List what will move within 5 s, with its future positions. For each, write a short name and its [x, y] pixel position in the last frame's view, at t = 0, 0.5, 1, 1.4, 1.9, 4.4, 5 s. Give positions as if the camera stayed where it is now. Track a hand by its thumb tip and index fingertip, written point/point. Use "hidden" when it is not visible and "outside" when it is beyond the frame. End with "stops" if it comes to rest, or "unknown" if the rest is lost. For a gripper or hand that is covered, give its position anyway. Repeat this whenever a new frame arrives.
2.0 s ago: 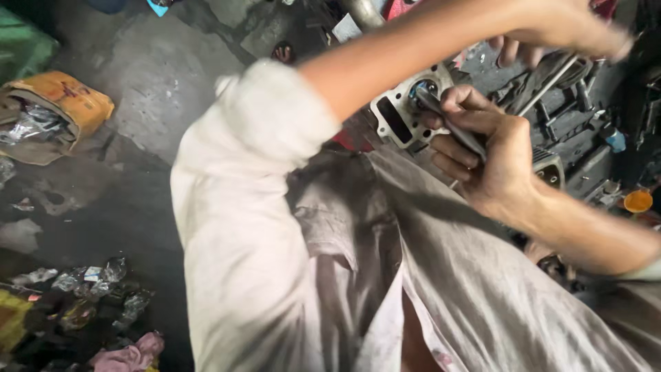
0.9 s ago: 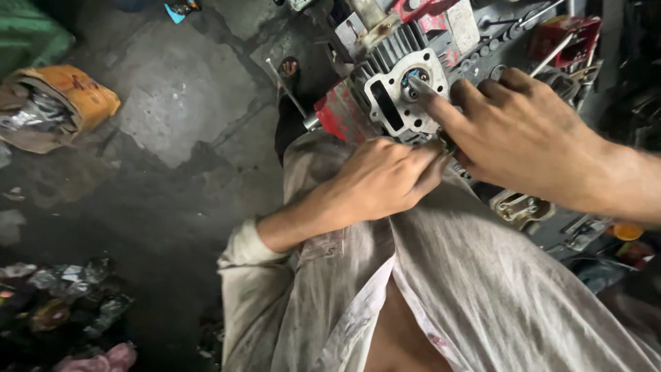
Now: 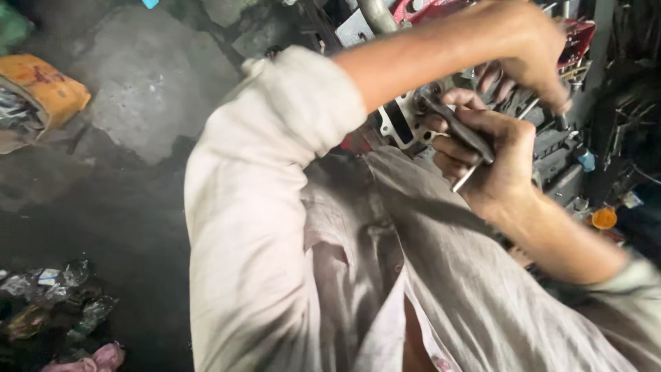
T-handle valve seat cutter with blue band: [465, 134] [454, 133] [432, 135] [467, 132] [455, 124] [543, 235] [460, 123]
left hand: [550, 105]/[505, 83] [426, 187]/[399, 189] [427, 182]/[415, 94] [566, 108]/[505, 87] [412, 200]/[390, 202] unknown
right hand: [469, 117]/[451, 103] [490, 164]/[485, 125] [432, 174]/[419, 135] [484, 126]/[452, 101] [490, 160]/[476, 127] [562, 276]/[533, 260] [435, 127]/[448, 124]

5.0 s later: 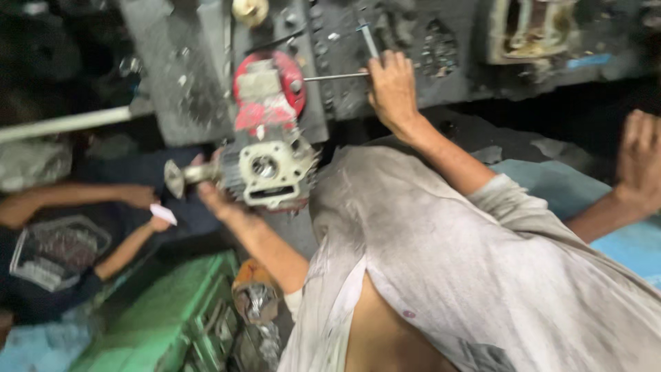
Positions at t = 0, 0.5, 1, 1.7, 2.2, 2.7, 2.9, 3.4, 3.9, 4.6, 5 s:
T-handle valve seat cutter with blue band: [374, 56] [363, 48] stops
small engine valve: hidden hidden hidden [376, 25] [391, 21] [349, 19] [328, 66] [280, 113] [291, 134] [290, 130] [284, 131]
left hand: [206, 177]/[205, 161] [248, 157]/[237, 141] [246, 153]/[234, 136] [252, 169]/[233, 148] [246, 179]/[214, 189] [288, 221]/[271, 205] [237, 202]/[221, 206] [253, 166]/[229, 142] [254, 163]/[234, 136] [251, 162]/[230, 138] [250, 163]/[228, 134]
right hand: [369, 79]/[370, 67] [368, 58]/[362, 24] [313, 7]/[321, 7] [364, 28]/[366, 8] [377, 24]/outside [340, 28]/outside [315, 80]/[321, 52] [276, 129]/[283, 121] [295, 153]/[294, 144] [316, 89]/[306, 91] [297, 149]/[275, 147]

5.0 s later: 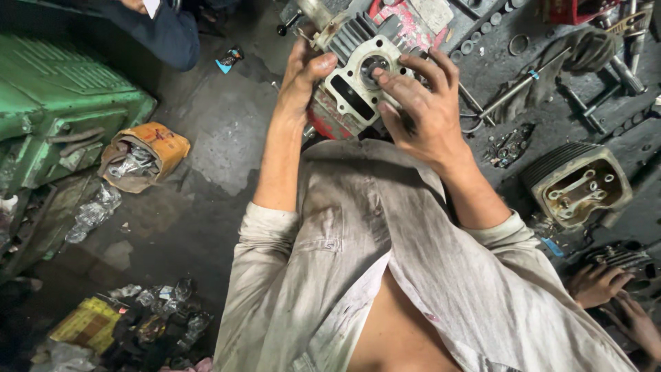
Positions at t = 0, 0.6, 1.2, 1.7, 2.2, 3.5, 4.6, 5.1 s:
left hand: [329, 63]/[327, 17] [326, 58]/[317, 13] [332, 58]/[340, 34] [332, 54]/[344, 49] [331, 48]/[342, 43] [347, 43]/[352, 28] [357, 46]/[361, 31] [347, 45]/[355, 37]
right hand: [383, 101]/[385, 78] [357, 108]/[367, 52] [382, 114]/[376, 58] [383, 97]/[380, 61] [383, 92]/[379, 68] [340, 4]/[343, 2] unknown

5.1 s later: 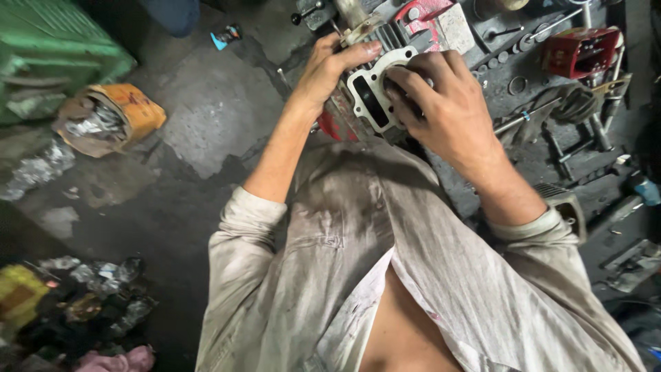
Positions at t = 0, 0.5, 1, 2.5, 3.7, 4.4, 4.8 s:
small engine valve: hidden hidden hidden hidden hidden [495, 112] [478, 128]
gray piece of emery cloth: hidden hidden hidden hidden [501, 103] [489, 135] [494, 159]
left hand: [370, 51]/[376, 44] [355, 51]/[361, 46] [276, 117]/[274, 119] [325, 186]/[336, 166] [505, 95]/[506, 84] [491, 143]/[511, 117] [504, 162]/[505, 146]
right hand: [393, 96]/[395, 72] [405, 128]/[413, 104] [644, 154]/[625, 148] unknown

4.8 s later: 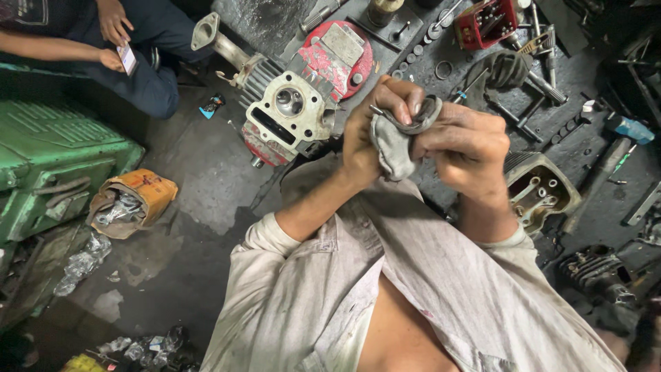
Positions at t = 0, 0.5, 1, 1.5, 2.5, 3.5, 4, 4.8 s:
small engine valve: [386, 116] [481, 141] [398, 122] [410, 112] [612, 163] [307, 93] [301, 97] [292, 109]
gray piece of emery cloth: [397, 138] [320, 130] [368, 149] [395, 150] [536, 67] hidden hidden hidden
left hand: [406, 139]/[401, 124] [280, 105]/[294, 83] [377, 140]/[394, 114] [403, 127]/[395, 106] [509, 79]/[520, 33] [207, 130]/[222, 137] [267, 99]/[270, 69] [262, 97]/[276, 76]
right hand: [435, 143]/[422, 145] [511, 164]/[501, 168] [421, 141]/[411, 140] [437, 157]/[422, 148] [598, 168]/[620, 157] [319, 94]/[343, 92] [303, 97]/[316, 94] [302, 128]/[306, 116]

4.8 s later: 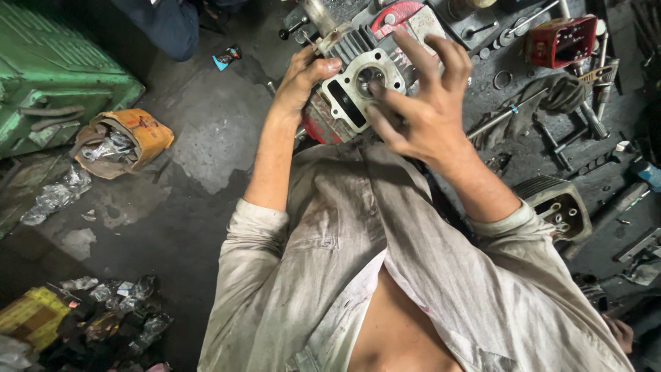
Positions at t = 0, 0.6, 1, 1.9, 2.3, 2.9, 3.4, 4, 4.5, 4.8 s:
right hand: [373, 109]/[382, 96] [364, 114]/[372, 87] [361, 118]/[372, 90] [396, 130]/[400, 96] [374, 129]/[376, 82] [384, 128]/[376, 84] [379, 132]/[380, 89] [405, 125]/[409, 95] [408, 123]/[417, 97] [386, 128]/[375, 97]

